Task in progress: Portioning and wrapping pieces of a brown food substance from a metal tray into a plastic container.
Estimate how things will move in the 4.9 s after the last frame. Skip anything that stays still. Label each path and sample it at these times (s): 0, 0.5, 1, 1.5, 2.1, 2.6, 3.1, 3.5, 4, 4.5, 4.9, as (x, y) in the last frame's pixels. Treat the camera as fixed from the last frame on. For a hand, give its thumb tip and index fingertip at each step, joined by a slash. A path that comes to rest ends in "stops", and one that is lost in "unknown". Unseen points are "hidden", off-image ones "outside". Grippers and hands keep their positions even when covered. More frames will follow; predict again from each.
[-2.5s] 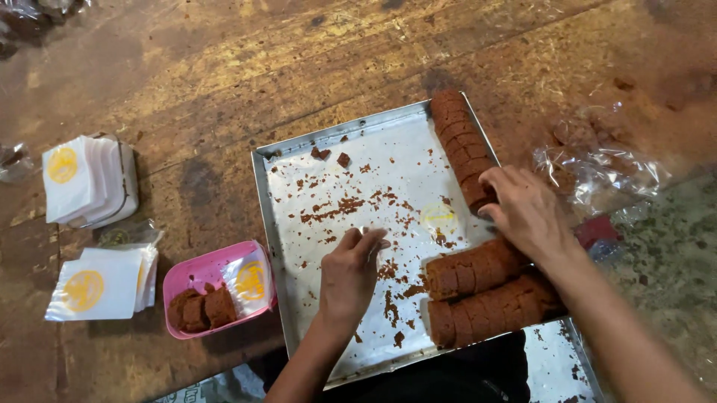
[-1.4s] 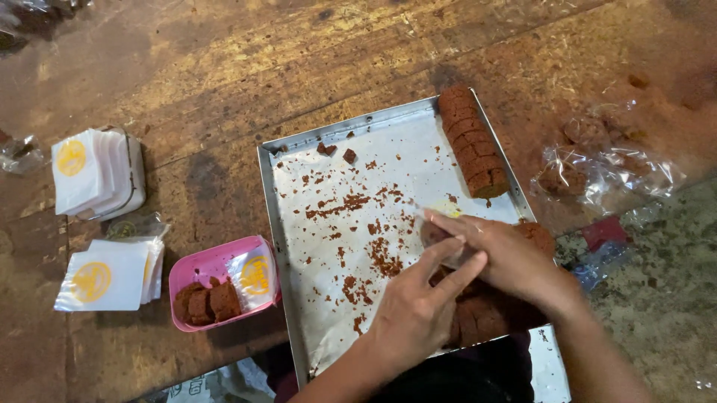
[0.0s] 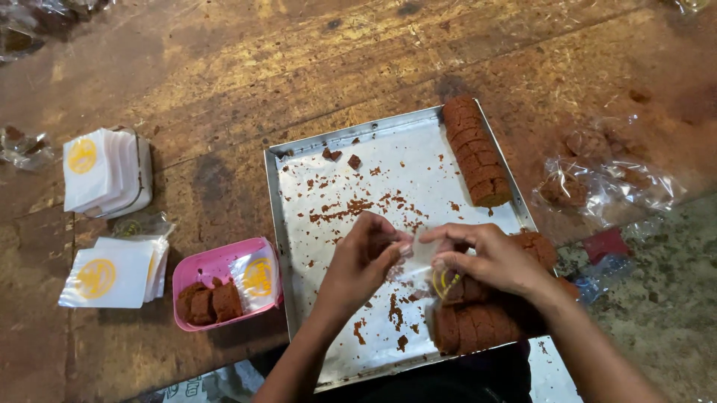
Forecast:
brown cake slice: (491, 193) (487, 202) (441, 263) (440, 276) (420, 248) (425, 228) (431, 219) hidden hidden hidden hidden
brown cake slice: hidden (487, 182) (487, 182) (487, 182) (487, 182) (487, 182) (487, 182) (487, 182) (478, 199) (433, 244) (422, 249)
clear plastic bag with yellow logo: hidden (393, 225) (402, 212) (407, 221) (416, 229) (431, 228) (438, 225) (637, 10) hidden hidden hidden
clear plastic bag with yellow logo: hidden hidden hidden hidden hidden hidden (260, 243) (260, 243) (268, 244) (382, 228) (401, 218)
left hand: (410, 253)/(402, 236) (359, 238)/(382, 216) (398, 225)/(389, 225) (387, 233)/(394, 228) (407, 266)/(421, 215) (295, 276)/(295, 254) (252, 237)/(255, 227) (264, 240)/(251, 243) (257, 263)/(278, 229) (409, 269)/(416, 218) (399, 265)/(418, 219)
right hand: (436, 260)/(422, 237) (486, 217)/(491, 191) (455, 289)/(430, 240) (457, 298)/(426, 246) (426, 266)/(423, 239) (429, 252)/(439, 215) (445, 244)/(446, 204) (620, 115)/(628, 74) (482, 218)/(485, 197) (428, 265)/(442, 240) (424, 275)/(436, 242)

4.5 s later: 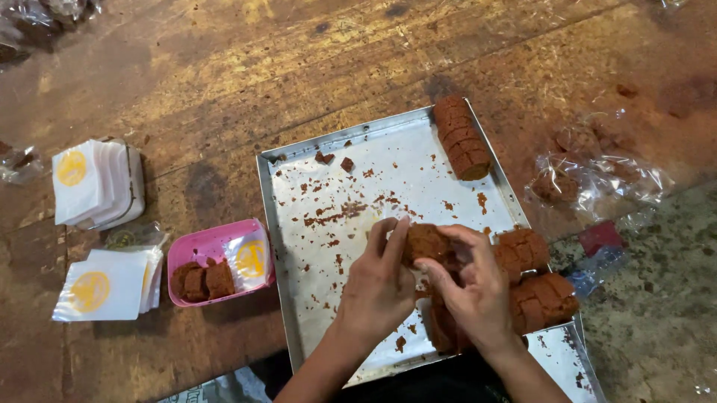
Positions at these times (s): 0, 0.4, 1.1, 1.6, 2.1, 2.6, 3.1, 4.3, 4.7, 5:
brown cake slice: (473, 167) (473, 167) (473, 167) (454, 195) (408, 247) (441, 266) hidden hidden hidden hidden
brown cake slice: hidden hidden (466, 153) (466, 153) (466, 153) (466, 153) (464, 158) (422, 233) hidden hidden
brown cake slice: hidden hidden hidden hidden hidden (459, 141) (459, 141) (459, 141) (461, 144) (436, 199)
clear plastic bag with yellow logo: (375, 229) (393, 219) (587, 2) hidden hidden hidden hidden hidden hidden hidden
clear plastic bag with yellow logo: hidden hidden (253, 248) (257, 249) (390, 217) (434, 253) hidden hidden hidden hidden
clear plastic bag with yellow logo: hidden hidden hidden hidden hidden hidden (254, 240) (421, 235) hidden hidden
left hand: (404, 269)/(408, 219) (393, 265)/(410, 220) (260, 252)/(239, 228) (263, 271)/(265, 238) (392, 276)/(400, 217) (376, 258)/(389, 240) (260, 253)/(243, 253) (392, 269)/(415, 241) (260, 256)/(252, 230) (256, 255)/(252, 250)
right hand: (421, 265)/(435, 239) (418, 274)/(429, 241) (561, 116)/(575, 86) (461, 198)/(465, 169) (410, 277)/(416, 244) (456, 235)/(445, 238) (464, 171)/(474, 140) (438, 229)/(437, 232) (461, 156)/(468, 125) (441, 196)/(444, 173)

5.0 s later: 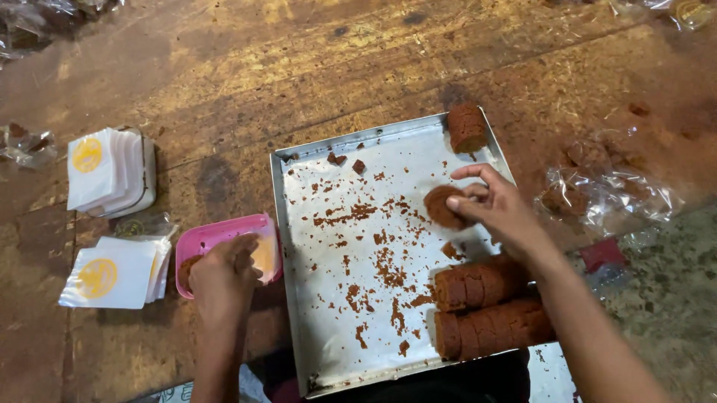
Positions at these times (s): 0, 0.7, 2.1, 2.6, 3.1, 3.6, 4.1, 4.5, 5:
brown cake slice: (464, 112) (464, 112) (462, 208) (428, 256) (431, 233) hidden hidden hidden hidden
brown cake slice: (466, 125) (466, 125) (454, 221) (444, 222) (444, 222) (444, 222) (450, 224) (421, 248) (468, 241)
brown cake slice: (469, 140) (469, 140) (449, 231) hidden hidden hidden (417, 241) stops
clear plastic bag with yellow logo: (262, 249) (394, 228) hidden hidden hidden hidden hidden hidden hidden
clear plastic bag with yellow logo: hidden hidden (271, 241) (390, 215) (437, 233) hidden hidden hidden hidden
clear plastic bag with yellow logo: hidden hidden hidden hidden hidden (264, 235) (265, 222) (401, 219) (470, 236)
left hand: (264, 252)/(260, 246) (412, 281)/(427, 236) (266, 257)/(278, 225) (397, 263)/(407, 215) (456, 284)/(459, 257) (259, 247)/(257, 217) (297, 258)/(304, 217) (402, 266)/(415, 216) (352, 249)/(363, 228)
right hand: (454, 203)/(457, 182) (435, 285)/(418, 253) (458, 230)/(473, 199) (430, 280)/(439, 230) (425, 256)/(421, 216) (514, 178)/(507, 138) (449, 256)/(448, 204) (418, 268)/(425, 239) (501, 209)/(490, 208)

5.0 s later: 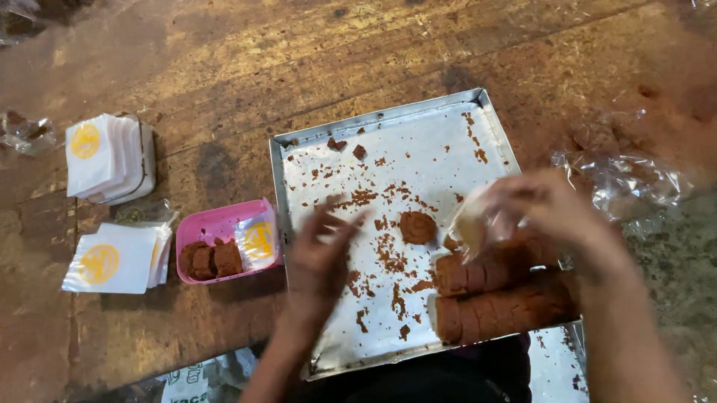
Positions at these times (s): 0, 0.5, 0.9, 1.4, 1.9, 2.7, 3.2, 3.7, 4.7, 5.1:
brown cake slice: (418, 227) (410, 249) (425, 246) (436, 236) (435, 242) hidden hidden hidden hidden hidden
brown cake slice: hidden hidden (546, 244) (546, 244) (546, 244) (546, 244) (535, 185) (443, 243) hidden hidden
brown cake slice: hidden hidden hidden hidden hidden (536, 234) (536, 234) (536, 234) (499, 212) (484, 221)
clear plastic bag with yellow logo: hidden (265, 232) (270, 221) (375, 209) (408, 214) hidden hidden hidden hidden hidden
clear plastic bag with yellow logo: hidden hidden hidden hidden hidden (265, 229) (264, 231) (410, 214) hidden hidden
left hand: (353, 236)/(364, 215) (268, 227)/(252, 231) (269, 223)/(278, 225) (398, 247)/(414, 207) (407, 262)/(421, 214) (265, 228)/(250, 197) (247, 245)/(263, 213) (417, 267)/(432, 215) (267, 235)/(261, 222) (258, 248)/(274, 225)
right hand: (505, 194)/(494, 194) (412, 255)/(409, 235) (438, 247)/(426, 221) (430, 260)/(455, 224) (424, 269)/(440, 233) (588, 204)/(575, 154) (532, 216)/(525, 162) (431, 265)/(441, 225) (504, 231)/(495, 197) (488, 219)/(483, 194)

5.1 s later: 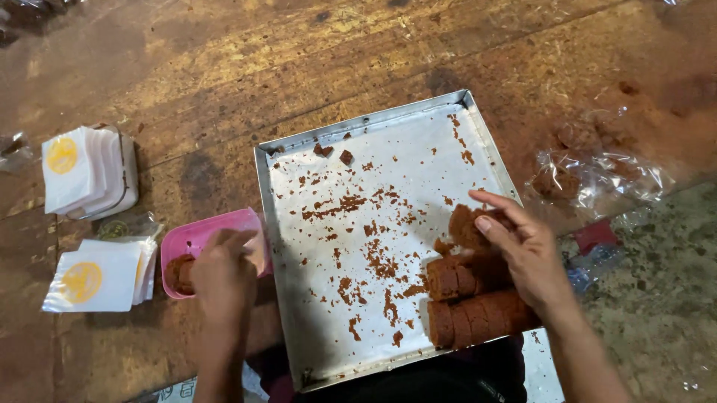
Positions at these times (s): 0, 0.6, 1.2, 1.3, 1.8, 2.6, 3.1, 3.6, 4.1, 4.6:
brown cake slice: hidden hidden hidden hidden hidden (494, 270) (494, 270) (494, 270) (496, 267) (464, 251)
clear plastic bag with yellow logo: (253, 241) (386, 217) hidden hidden hidden hidden hidden hidden hidden hidden
clear plastic bag with yellow logo: hidden hidden (255, 245) (251, 240) (249, 250) (402, 224) hidden hidden hidden hidden
clear plastic bag with yellow logo: hidden hidden (401, 241) (401, 241) (401, 241) (403, 240) (404, 240) (388, 217) (377, 226) (425, 242)
left hand: (245, 258)/(260, 234) (402, 267)/(417, 222) (254, 242)/(238, 211) (239, 251)/(245, 224) (234, 249)/(248, 232) (427, 267)/(435, 233) (384, 240)/(385, 234) (434, 253)/(419, 242) (389, 242)/(394, 235) (414, 260)/(428, 228)
right hand: (475, 222)/(469, 197) (418, 267)/(415, 242) (544, 204)/(530, 159) (510, 269)/(483, 221) (508, 261)/(485, 237) (427, 269)/(425, 245) (488, 164)/(492, 135) (413, 229)/(424, 232) (491, 267)/(483, 250) (480, 270)/(462, 231)

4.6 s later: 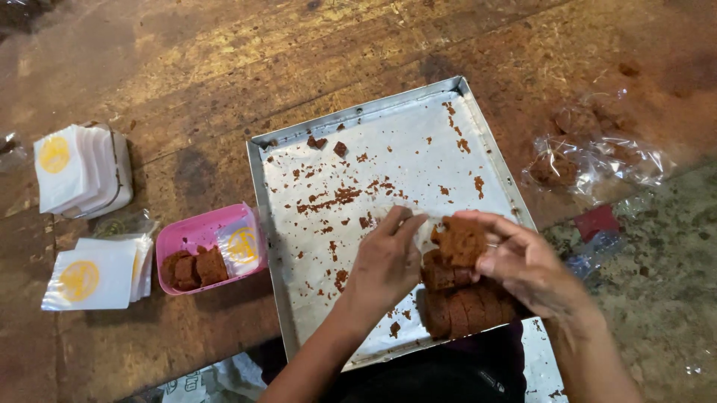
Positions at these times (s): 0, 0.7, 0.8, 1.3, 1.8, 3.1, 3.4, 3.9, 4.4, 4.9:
brown cake slice: hidden hidden hidden (480, 260) (482, 255) hidden (563, 80) hidden hidden hidden
brown cake slice: hidden hidden hidden (463, 264) (463, 264) (463, 264) (463, 264) (466, 244) (410, 251) (402, 223)
clear plastic bag with yellow logo: (423, 233) (418, 224) (442, 224) hidden hidden hidden hidden hidden hidden hidden
clear plastic bag with yellow logo: hidden hidden hidden (249, 232) (251, 234) (454, 226) (592, 61) hidden hidden hidden
clear plastic bag with yellow logo: hidden hidden hidden hidden hidden hidden hidden (251, 239) (379, 212) (394, 210)
left hand: (412, 251)/(425, 219) (427, 268)/(448, 233) (440, 278)/(462, 251) (257, 231)/(243, 203) (236, 239)/(245, 225) (464, 288)/(476, 259) (249, 228)/(241, 195) (251, 237)/(242, 230) (398, 270)/(397, 213) (420, 268)/(422, 234)
right hand: (478, 260)/(461, 220) (451, 260)/(430, 214) (438, 243)/(435, 213) (554, 185)/(538, 140) (482, 262)/(464, 236) (444, 250)/(444, 231) (593, 125)/(614, 117) (475, 258)/(466, 218) (409, 280)/(419, 237) (406, 258)/(408, 218)

